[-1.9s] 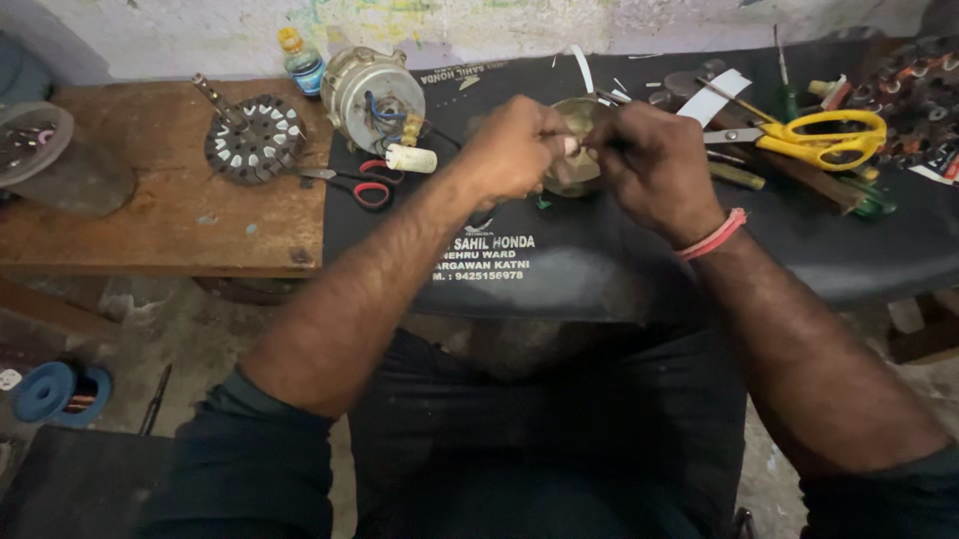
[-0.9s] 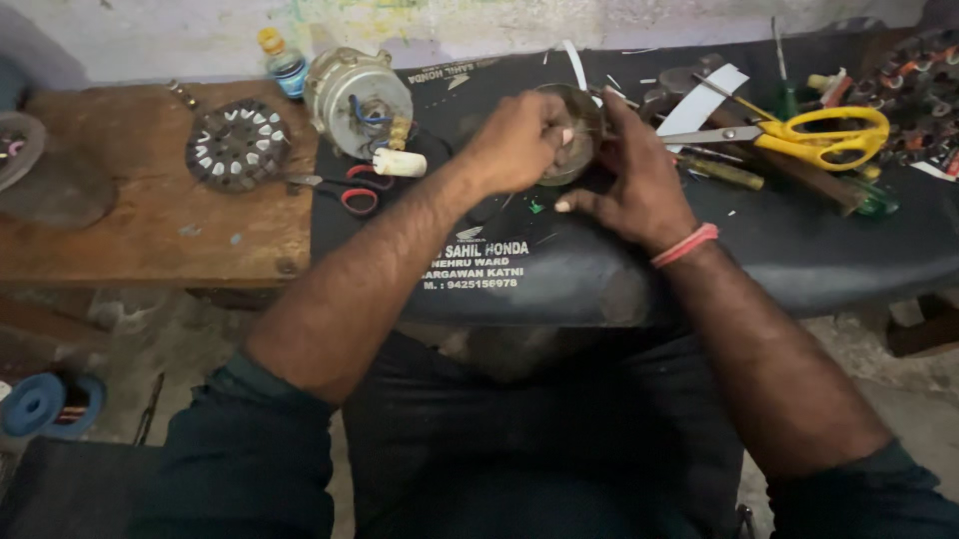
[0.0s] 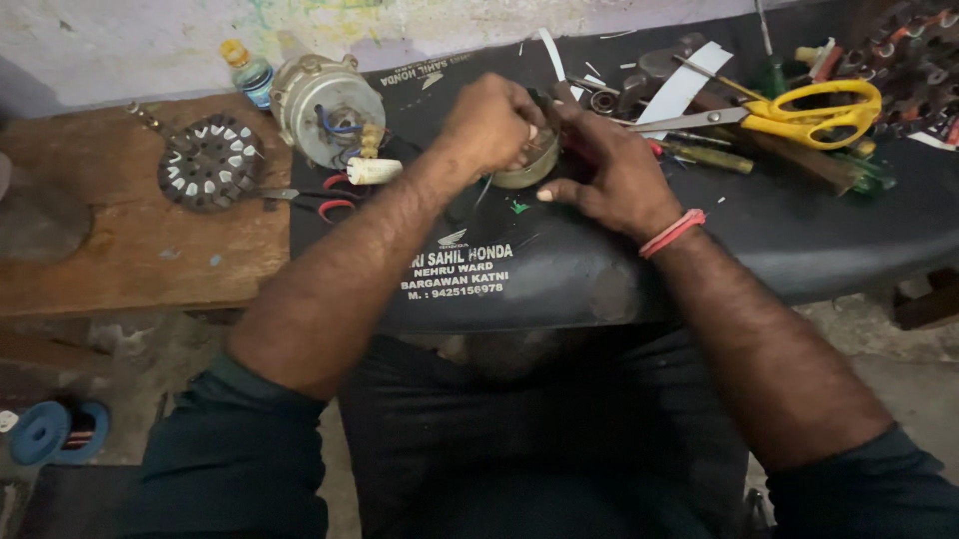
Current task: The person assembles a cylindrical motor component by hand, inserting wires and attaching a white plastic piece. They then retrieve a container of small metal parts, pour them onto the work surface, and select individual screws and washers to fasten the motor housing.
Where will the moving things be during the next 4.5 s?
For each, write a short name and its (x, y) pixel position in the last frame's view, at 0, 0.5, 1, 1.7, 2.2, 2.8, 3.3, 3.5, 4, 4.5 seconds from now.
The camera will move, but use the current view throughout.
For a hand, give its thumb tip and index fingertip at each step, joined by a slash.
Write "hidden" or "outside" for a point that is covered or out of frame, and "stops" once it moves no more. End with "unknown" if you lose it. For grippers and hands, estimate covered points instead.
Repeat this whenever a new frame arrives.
black cable with red wire ends: (484, 190) (484, 182) (498, 180) (504, 182) (501, 186) (503, 185) (502, 183) (503, 181) (503, 182) (491, 190)
left hand: (525, 131)/(538, 125) (527, 118)/(534, 128) (548, 130)/(548, 130) (543, 106)/(552, 133) (545, 131)/(551, 129) (547, 135)/(558, 135) (555, 133)/(558, 139) (552, 142)/(560, 144) (551, 137)/(556, 132) (540, 152)/(553, 148)
right hand: (540, 200)/(556, 106) (541, 200)/(555, 109) (541, 200)/(559, 109) (539, 201)/(557, 111) (542, 198)/(558, 110) (545, 194)/(556, 109) (547, 185)/(566, 99) (549, 185)/(567, 122) (551, 186)/(569, 129) (555, 179)/(573, 153)

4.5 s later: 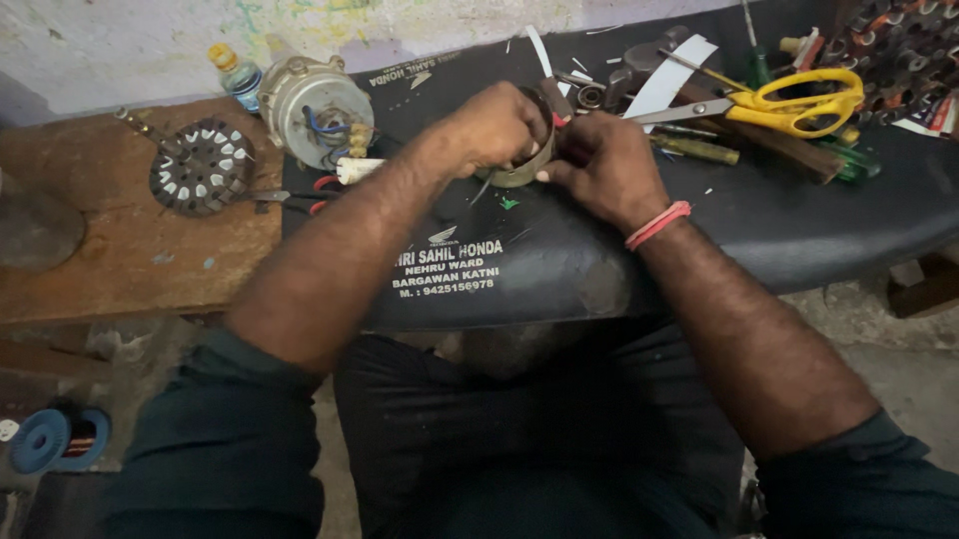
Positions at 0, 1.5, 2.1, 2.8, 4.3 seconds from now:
black cable with red wire ends: (482, 189) (481, 191) (486, 188) (488, 187) (531, 159)
left hand: (530, 149)/(544, 145) (533, 147)/(547, 142) (539, 138)/(549, 121) (521, 151)/(528, 131) (522, 145)/(545, 147)
right hand: (545, 176)/(562, 150) (557, 156)/(560, 136) (554, 158)/(564, 139) (571, 147)/(570, 133) (569, 161)/(568, 148)

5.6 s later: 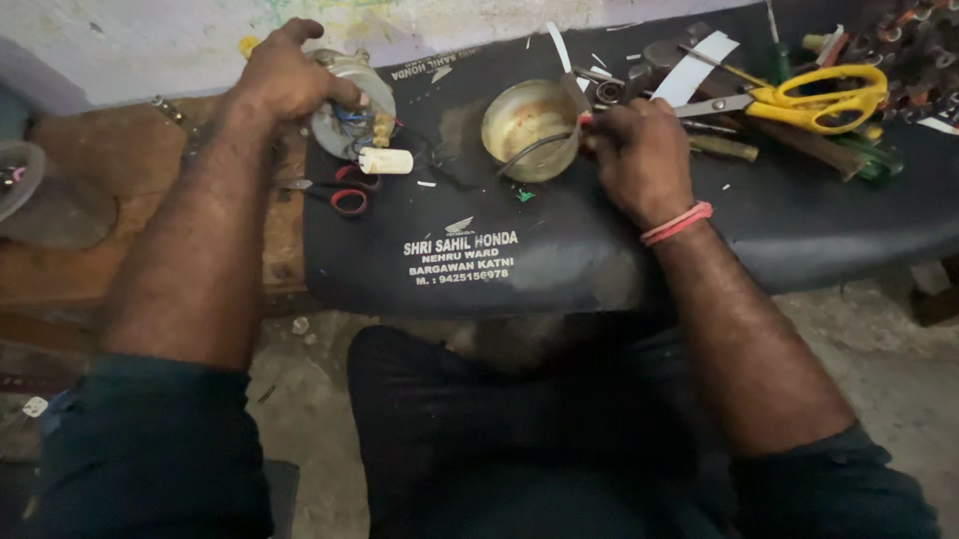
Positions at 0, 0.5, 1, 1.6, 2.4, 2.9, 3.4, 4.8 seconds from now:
cup-shaped metal motor cover: (532, 132) (612, 125) (604, 127) (615, 140) (575, 178) (553, 141) (536, 145) (506, 145)
metal motor body with shaft: (345, 105) (460, 104) (446, 102) stops
white cylindrical capacitor: (385, 160) (477, 172) (471, 169) (471, 169) (471, 169) (471, 169) (471, 169) (464, 155)
black cable with red wire ends: (532, 145) (626, 145) (630, 127) (633, 102) (559, 151) (527, 259) (482, 296) (523, 271)
left hand: (357, 105)/(315, 31) (470, 96)/(416, 20) (633, 192)/(600, 129) (636, 191)/(615, 88) (563, 208)/(579, 155) (507, 262)/(514, 253) (457, 279)/(480, 258) (472, 160)/(456, 134)
right hand: (595, 141)/(596, 129) (705, 87)/(707, 85) (676, 82)/(679, 83) (663, 89)/(678, 73) (567, 251)/(603, 116) (561, 195)/(575, 91) (541, 203)/(553, 79) (515, 211)/(522, 97)

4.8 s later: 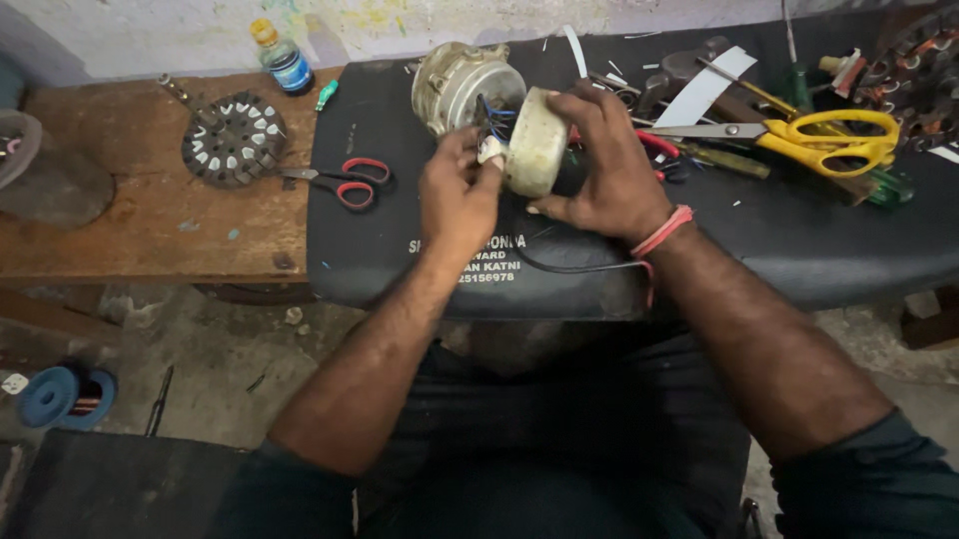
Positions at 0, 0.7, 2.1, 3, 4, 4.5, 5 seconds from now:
cup-shaped metal motor cover: (536, 144) (513, 136) (516, 103) (530, 69) (534, 84) stops
left hand: (496, 157)/(481, 129) (493, 166)/(478, 131) (433, 54)/(466, 24) (499, 130)/(456, 31) (505, 135)/(460, 46) stops
right hand: (536, 211)/(556, 96) (503, 203)/(532, 94) (513, 173)/(532, 47) (535, 109)/(531, 6) (536, 77)/(533, 25) (533, 74)/(526, 29) (526, 79)/(526, 32)

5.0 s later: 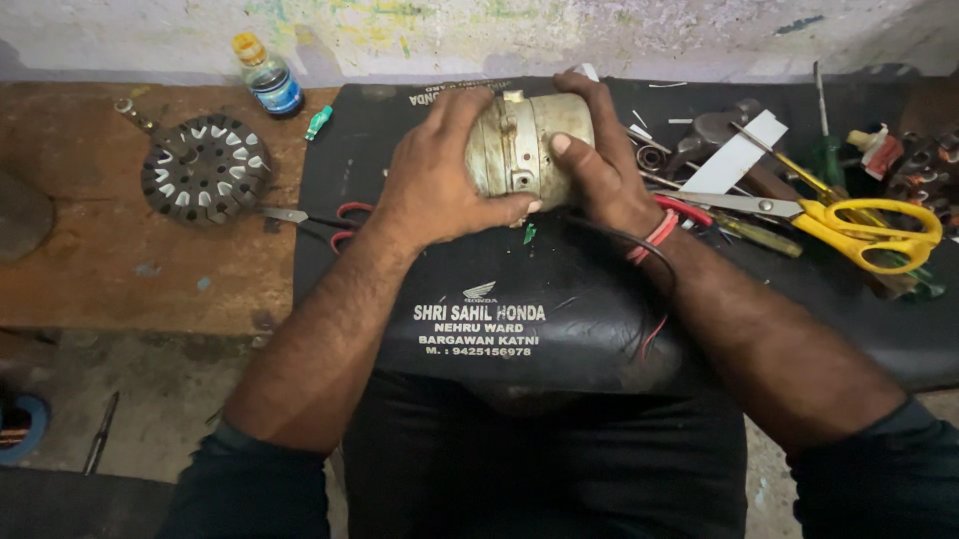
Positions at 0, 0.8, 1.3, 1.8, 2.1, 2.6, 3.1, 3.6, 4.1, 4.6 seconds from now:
cup-shaped metal motor cover: (563, 150) (561, 146) (559, 147) (558, 147) (557, 147) (558, 154) (569, 164) stops
metal motor body with shaft: (502, 153) (504, 150) (500, 154) (501, 151) (501, 150) (499, 157) (508, 191) (492, 179) stops
left hand: (527, 206)/(487, 94) (546, 197)/(501, 90) (543, 206)/(519, 106) (545, 199)/(516, 106) (548, 197)/(517, 109) (544, 205)/(520, 114) (494, 229)/(464, 115) (431, 240)/(429, 220) (446, 229)/(436, 219) (455, 245)/(434, 208)
right hand: (560, 148)/(559, 85) (576, 135)/(555, 86) (561, 149)/(558, 74) (566, 140)/(555, 83) (566, 139)/(554, 84) (563, 155)/(552, 91) (575, 205)/(555, 106) (600, 202)/(559, 103) stops

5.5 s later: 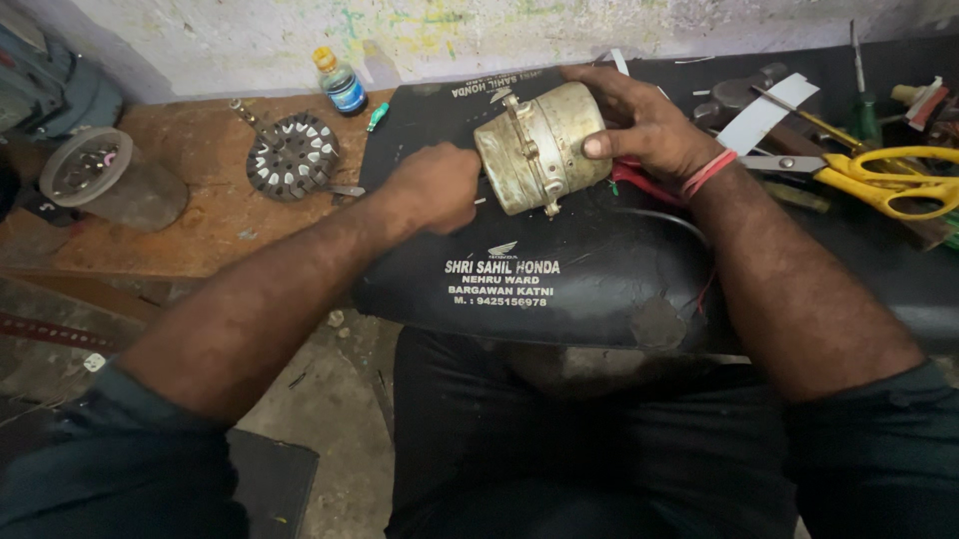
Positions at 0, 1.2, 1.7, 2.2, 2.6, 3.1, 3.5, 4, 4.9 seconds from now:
cup-shaped metal motor cover: (574, 135) (576, 125) (572, 123) (596, 136) (596, 136) (596, 136) (596, 136) (618, 128) (492, 91)
metal motor body with shaft: (514, 156) (517, 141) (512, 140) (543, 153) (543, 153) (543, 153) (543, 153) (565, 159) (446, 118)
black cable with red wire ends: (679, 223) (679, 223) (679, 223) (679, 223) (679, 223) (679, 223) (679, 223) (679, 223) (646, 209)
plastic container of metal parts: (114, 180) (114, 180) (126, 163) (126, 172) (66, 80) (628, 27) (672, 40) (652, 45) (652, 45)
red-handled pliers: (634, 177) (634, 177) (634, 177) (634, 177) (634, 177) (702, 156) (716, 179) (734, 172) (734, 172)
left hand: (458, 198)/(456, 191) (163, 147)/(87, 128) (128, 180)/(101, 167) (121, 160)/(108, 159) (89, 106)/(58, 78) (586, 5)/outside (684, 21)/outside (581, 155)/(592, 39) (468, 143)/(461, 48)
right hand: (583, 154)/(562, 72) (588, 140)/(564, 65) (603, 95)/(576, 65) (652, 57)/(644, 39) (631, 170)/(622, 129) (697, 166)/(711, 148) (723, 164)/(744, 160) (774, 148)/(774, 149) (545, 116)/(550, 99)

